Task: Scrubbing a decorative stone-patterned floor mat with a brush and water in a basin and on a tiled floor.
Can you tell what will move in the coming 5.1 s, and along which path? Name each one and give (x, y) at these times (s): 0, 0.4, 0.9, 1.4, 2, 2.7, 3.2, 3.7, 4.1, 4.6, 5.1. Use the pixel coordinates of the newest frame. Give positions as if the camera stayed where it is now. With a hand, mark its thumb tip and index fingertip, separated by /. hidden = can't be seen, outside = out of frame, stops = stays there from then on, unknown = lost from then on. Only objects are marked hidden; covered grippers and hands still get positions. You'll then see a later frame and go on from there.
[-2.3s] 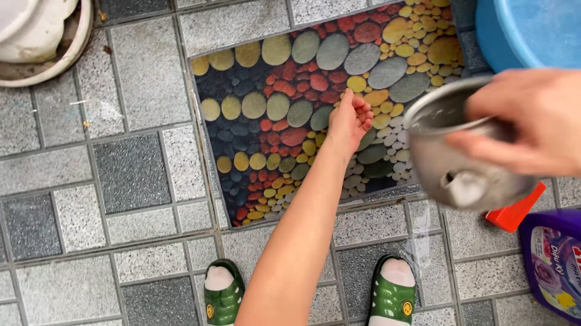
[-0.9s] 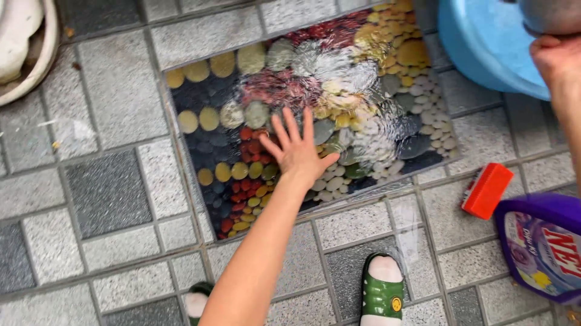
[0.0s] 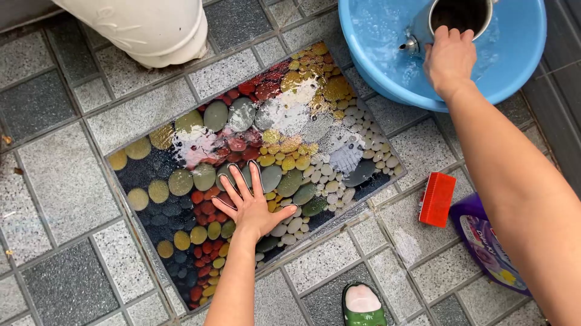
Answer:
metal kettle: (451, 20) (455, 29) (438, 29) (433, 49) (442, 73) stops
red scrub brush: (437, 199) (437, 199) (437, 199) (437, 199) (425, 185) (448, 166) (351, 189) (267, 224) (418, 147) (215, 224) (364, 141)
stone-patterned floor mat: (254, 172) (254, 172) (254, 172) (254, 172) (254, 172) (263, 171) (259, 168) (240, 182) (223, 190) stops
left hand: (297, 212)/(250, 164) (297, 210)/(251, 163) (300, 210)/(253, 164) (297, 211)/(251, 165) (278, 228)/(241, 190) (272, 241)/(228, 197) (270, 238)/(227, 196) (245, 255)/(202, 214) (234, 263)/(187, 224) (208, 231)/(174, 218) (240, 252)/(174, 221)
right hand: (429, 48)/(440, 41) (436, 53)/(449, 47) (441, 51)/(455, 25) (441, 84)/(468, 51) (413, 204)/(429, 164) (422, 185)/(438, 149) (350, 208)/(335, 184) (263, 253)/(249, 223) (403, 161)/(407, 135) (214, 249)/(191, 224) (348, 155)/(351, 129)

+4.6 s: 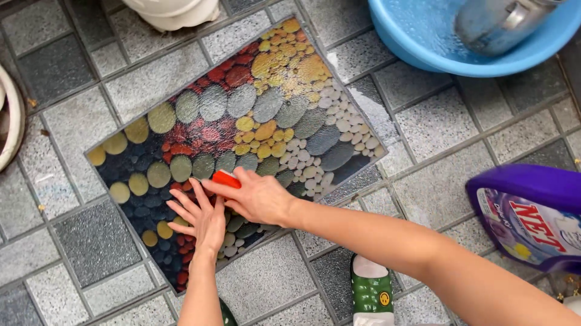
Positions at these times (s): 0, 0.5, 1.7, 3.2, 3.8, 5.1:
red scrub brush: (229, 182) (383, 101) (225, 126) (218, 75) (169, 122) (176, 121)
stone-patterned floor mat: (236, 154) (229, 156) (225, 158) (215, 159) (219, 157) (221, 157)
left hand: (223, 191)/(189, 178) (254, 213)/(189, 181) stops
right hand: (228, 206)/(205, 181) (366, 117)/(371, 88) (233, 149)/(211, 126) (232, 99)/(210, 75) (187, 139)/(159, 118) (191, 142)/(164, 118)

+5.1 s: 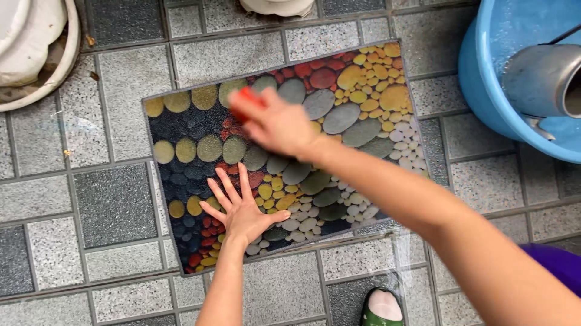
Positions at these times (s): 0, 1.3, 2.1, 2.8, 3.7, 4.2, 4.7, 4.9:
red scrub brush: (247, 104) (265, 64) (171, 226) (285, 69) (405, 31) (374, 94) (426, 126) (426, 147)
stone-patterned floor mat: (287, 157) (314, 153) (320, 149) (310, 160) stops
left hand: (289, 217)/(237, 164) (303, 246)/(265, 219) (302, 257)/(259, 220) (299, 261)/(254, 225) (276, 217)/(214, 181) (276, 216)/(214, 179) (355, 148)/(338, 99) (526, 70)/(525, 47)
right hand: (249, 128)/(232, 96) (265, 88)/(245, 60) (200, 240)/(153, 244) (287, 91)/(269, 64) (391, 51)/(402, 17) (365, 118)/(362, 85) (410, 135)/(436, 104) (415, 142)/(434, 121)

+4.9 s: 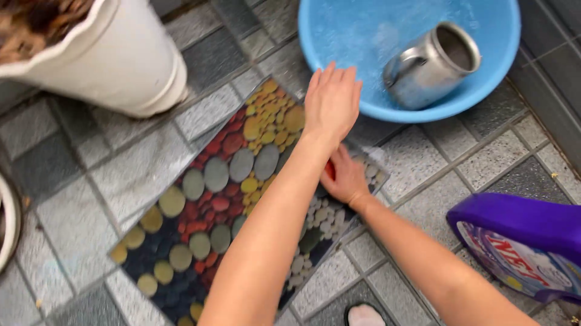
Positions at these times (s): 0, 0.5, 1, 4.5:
metal kettle: (431, 68) (431, 68) (432, 72) (410, 48)
red scrub brush: (330, 168) (324, 159) (318, 149) (320, 121)
left hand: (356, 85)/(346, 69) (373, 80)/(378, 63) (420, 53)/(408, 57) unknown
right hand: (319, 168)/(325, 144) (329, 179)/(332, 157) (330, 177)/(332, 160) (311, 144)/(304, 105)

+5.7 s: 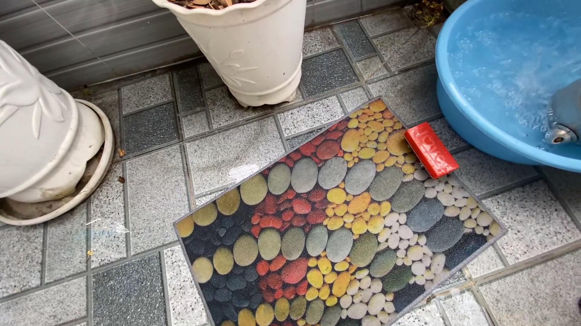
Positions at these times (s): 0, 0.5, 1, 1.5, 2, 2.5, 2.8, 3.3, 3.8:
red scrub brush: (430, 150) (405, 121) (394, 133) (301, 156) (214, 213) (340, 107) (208, 215) (282, 154) (400, 97)
stone-patterned floor mat: (334, 226) (334, 226) (334, 226) (317, 230) (320, 222) stops

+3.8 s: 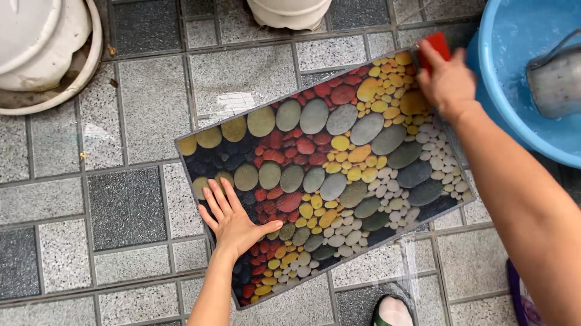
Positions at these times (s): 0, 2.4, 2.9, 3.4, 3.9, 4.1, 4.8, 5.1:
metal kettle: (557, 81) (557, 81) (558, 40) (559, 54) outside outside (357, 302) (345, 315)
red scrub brush: (434, 53) (508, 170) stops
stone-patterned floor mat: (322, 177) (340, 164) stops
left hand: (282, 226)/(219, 180) (493, 161)/(540, 99) (409, 182)/(382, 140) (414, 175)/(379, 130) (389, 194)/(374, 142) (368, 170)/(357, 158) (360, 181)/(361, 183) (328, 184)/(324, 201)
right hand: (418, 75)/(418, 45) outside (515, 76)/(517, 78) (524, 76)/(523, 73) outside outside (343, 313)/(366, 295) (317, 312)/(347, 306)

